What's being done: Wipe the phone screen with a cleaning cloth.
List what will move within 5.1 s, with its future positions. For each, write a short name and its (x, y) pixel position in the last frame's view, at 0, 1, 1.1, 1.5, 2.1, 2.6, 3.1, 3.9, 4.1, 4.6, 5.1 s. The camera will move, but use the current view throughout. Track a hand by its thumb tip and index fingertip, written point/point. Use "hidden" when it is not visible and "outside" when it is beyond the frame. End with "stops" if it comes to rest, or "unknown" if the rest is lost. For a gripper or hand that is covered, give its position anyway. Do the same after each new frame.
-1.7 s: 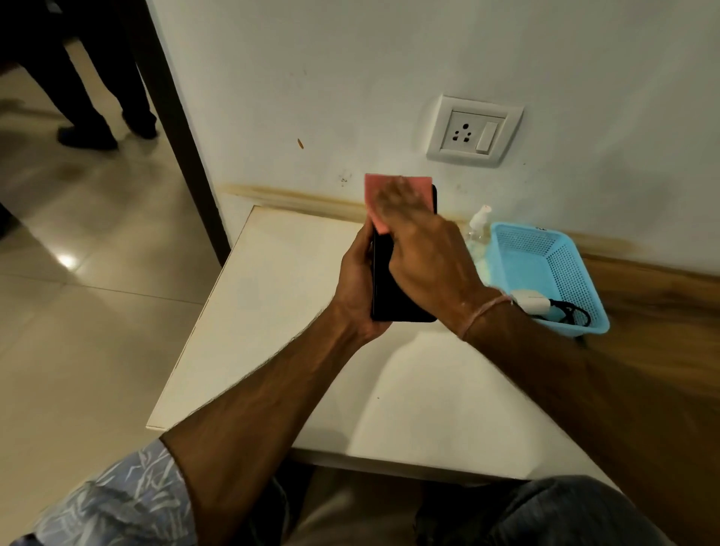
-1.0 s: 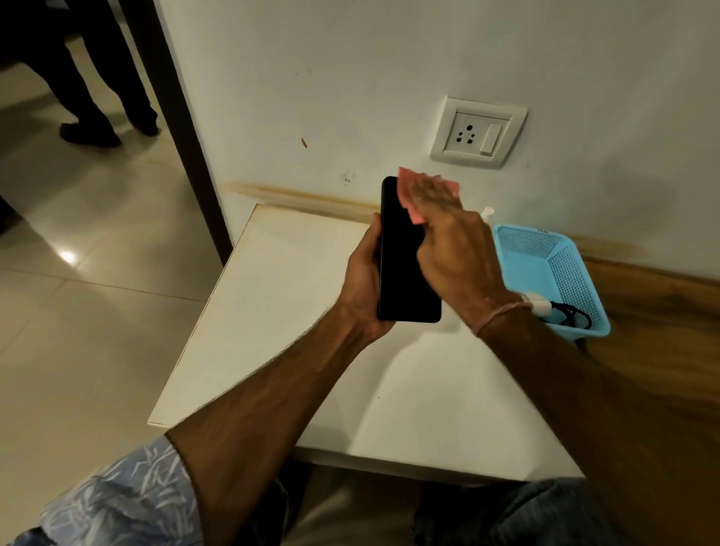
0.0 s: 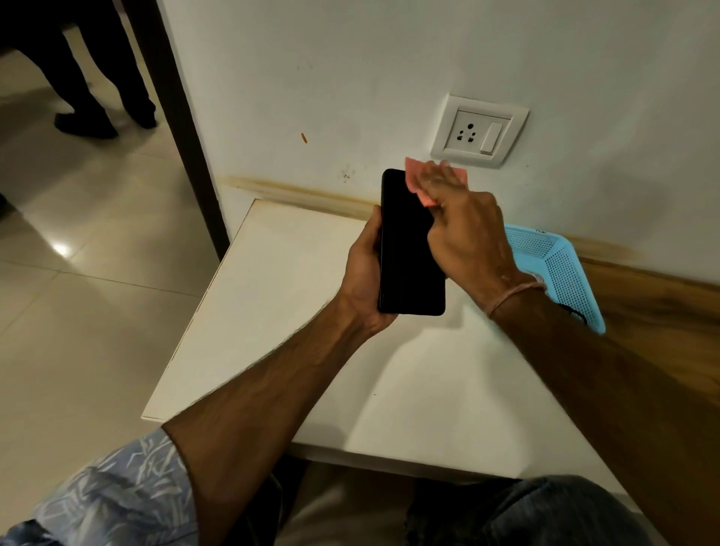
black smartphone: (412, 242) (400, 237) stops
pink cleaning cloth: (434, 184) (436, 241) (434, 223) (426, 306) (429, 311) (433, 302) (438, 281) (438, 303) (441, 257) (438, 297) (420, 313)
left hand: (383, 213)/(426, 218) (374, 206)/(425, 217) (374, 209)/(420, 215) stops
right hand: (433, 211)/(415, 166) (449, 278)/(428, 227) (442, 257)/(428, 205) (434, 334)/(416, 284) (428, 336)/(420, 288) (431, 334)/(426, 283) (431, 316)/(431, 267) (435, 326)/(430, 278) (437, 277)/(434, 233) (437, 321)/(431, 276) (420, 343)/(413, 292)

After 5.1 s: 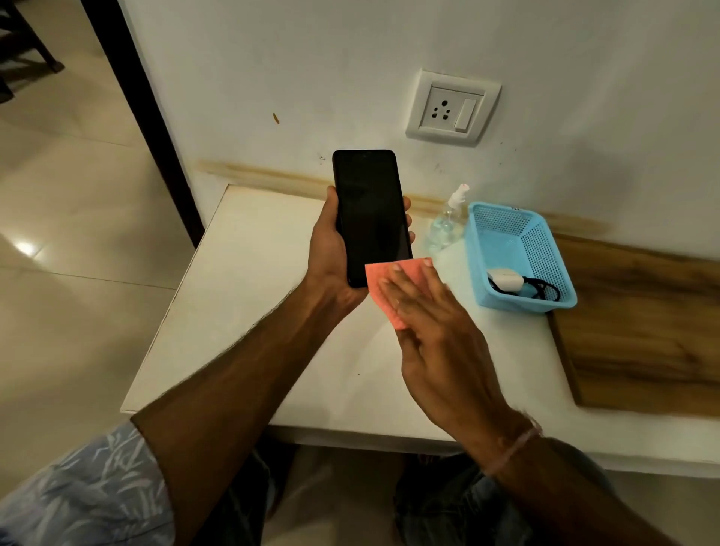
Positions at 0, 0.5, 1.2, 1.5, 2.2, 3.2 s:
black smartphone: (372, 217) (378, 221) (384, 225) (386, 223) (401, 236) (382, 216)
pink cleaning cloth: (398, 289) (404, 284) (410, 263) (417, 263) (403, 231) (378, 275)
left hand: (344, 186)/(401, 197) (353, 188)/(411, 203) (354, 193)/(409, 206) (356, 195)/(413, 205) (375, 205)/(422, 215) (355, 190)/(410, 203)
right hand: (399, 319)/(391, 269) (416, 312)/(404, 266) (410, 299)/(405, 255) (429, 290)/(422, 246) (391, 264)/(391, 216) (371, 297)/(374, 246)

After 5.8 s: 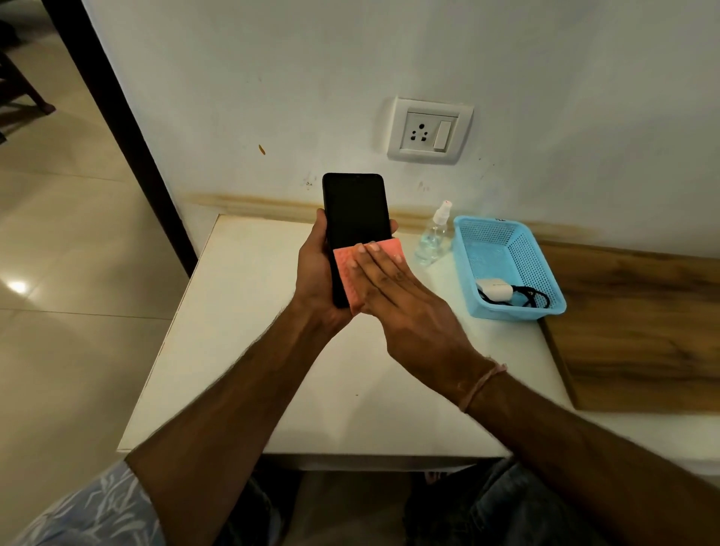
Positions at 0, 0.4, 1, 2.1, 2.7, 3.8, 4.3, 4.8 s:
pink cleaning cloth: (368, 271) (365, 277) (377, 292) (393, 282) (397, 267) (389, 265) (389, 235) (394, 290)
right hand: (392, 300)/(359, 256) (404, 309)/(356, 267) (426, 315)/(367, 273) (423, 311)/(380, 269) (409, 295)/(385, 250) (393, 294)/(372, 246) (388, 264)/(372, 215) (411, 311)/(382, 270)

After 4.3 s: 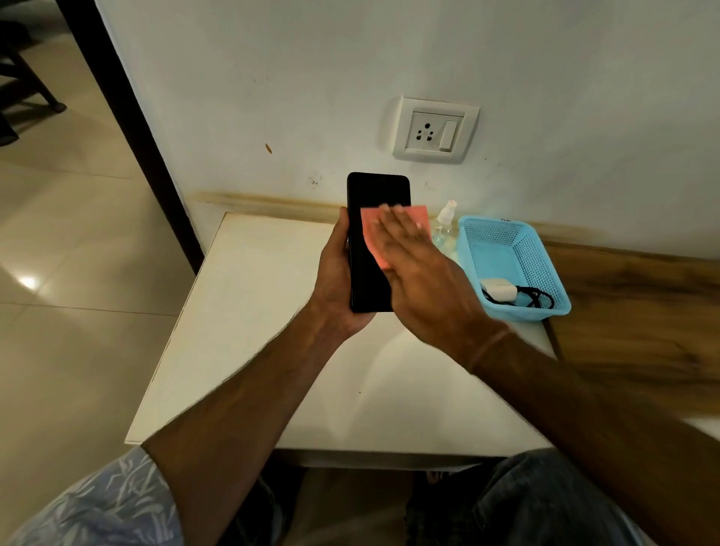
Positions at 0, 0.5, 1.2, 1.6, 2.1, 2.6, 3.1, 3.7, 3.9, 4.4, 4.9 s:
black smartphone: (380, 242) (370, 239) (381, 247) (371, 242) (367, 240) (364, 242) (362, 242) (361, 242) (369, 249) stops
pink cleaning cloth: (394, 234) (398, 289) (393, 252) (394, 295) (410, 296) (408, 295) (406, 293) (407, 297) (375, 307) (401, 305) (377, 312)
left hand: (356, 211)/(402, 216) (345, 209)/(399, 219) (353, 218)/(403, 226) (346, 213)/(400, 222) (343, 212)/(395, 218) (341, 213)/(393, 216) (338, 215)/(390, 218) (333, 215)/(388, 216) (343, 219)/(398, 229) (341, 214)/(394, 220) (346, 217)/(398, 228)
right hand: (392, 263)/(376, 214) (414, 310)/(387, 268) (388, 274)/(379, 231) (412, 324)/(384, 282) (429, 324)/(403, 278) (438, 322)/(407, 275) (440, 325)/(406, 275) (429, 321)/(401, 275) (391, 334)/(360, 289) (411, 319)/(389, 283) (389, 346)/(368, 303)

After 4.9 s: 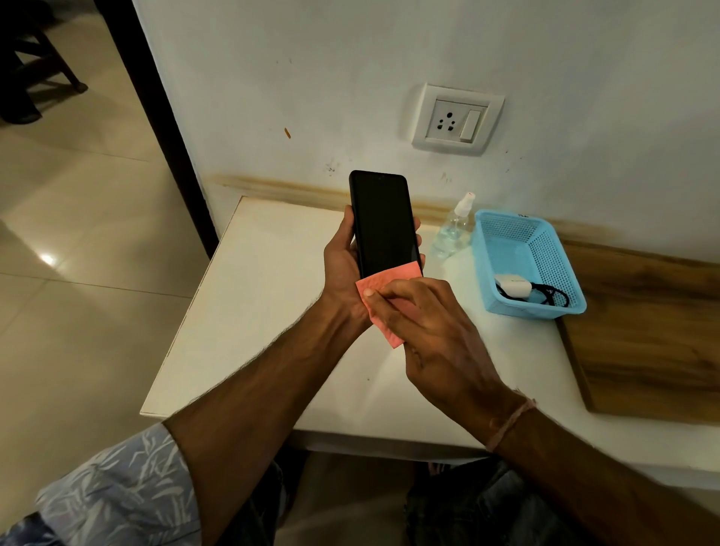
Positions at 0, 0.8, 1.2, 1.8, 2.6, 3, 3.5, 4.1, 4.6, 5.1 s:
pink cleaning cloth: (390, 299) (383, 231) (379, 188) (398, 181) (407, 180) (414, 182) (421, 229) (434, 298) (397, 307) (430, 279)
left hand: (365, 203)/(416, 217) (371, 208)/(406, 209) (369, 207)/(406, 206) (367, 209)/(401, 209) (362, 207)/(403, 208) (362, 209)/(404, 210) (359, 206)/(402, 210) (356, 205)/(405, 212) (363, 208)/(416, 216) (358, 206)/(408, 209)
right hand: (401, 334)/(382, 290) (379, 256)/(371, 220) (381, 202)/(371, 181) (404, 198)/(392, 157) (416, 204)/(406, 156) (418, 204)/(413, 162) (436, 255)/(414, 206) (444, 328)/(423, 279) (423, 343)/(386, 290) (439, 303)/(430, 253)

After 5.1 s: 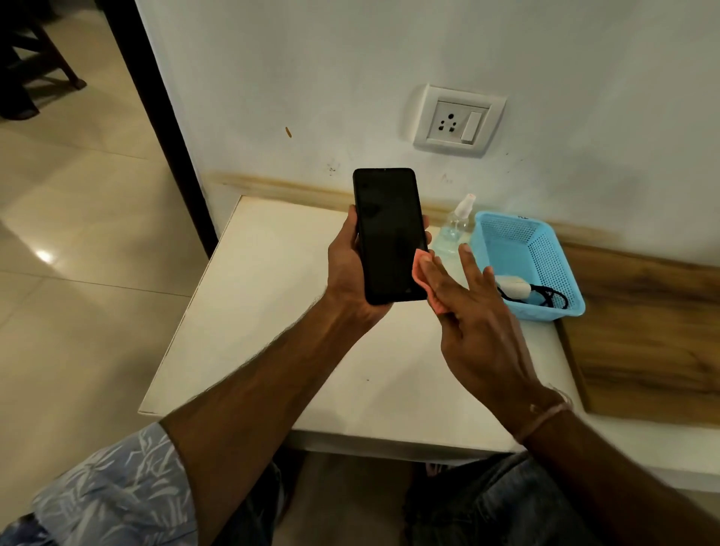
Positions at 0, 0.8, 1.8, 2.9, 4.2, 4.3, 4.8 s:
black smartphone: (390, 235) (405, 239) (399, 238) (400, 243) (394, 241) (393, 240) (390, 231)
pink cleaning cloth: (431, 280) (433, 187) (381, 236) (400, 194) (393, 205) (393, 216) (397, 264)
left hand: (359, 207)/(409, 210) (373, 212)/(414, 216) (369, 210)/(409, 212) (379, 210)/(416, 206) (374, 214)/(408, 199) (371, 209)/(409, 206) (364, 200)/(418, 215)
right hand: (439, 304)/(431, 254) (432, 200)/(432, 163) (382, 262)/(357, 215) (379, 215)/(379, 169) (369, 222)/(375, 178) (369, 243)/(374, 197) (376, 293)/(381, 241)

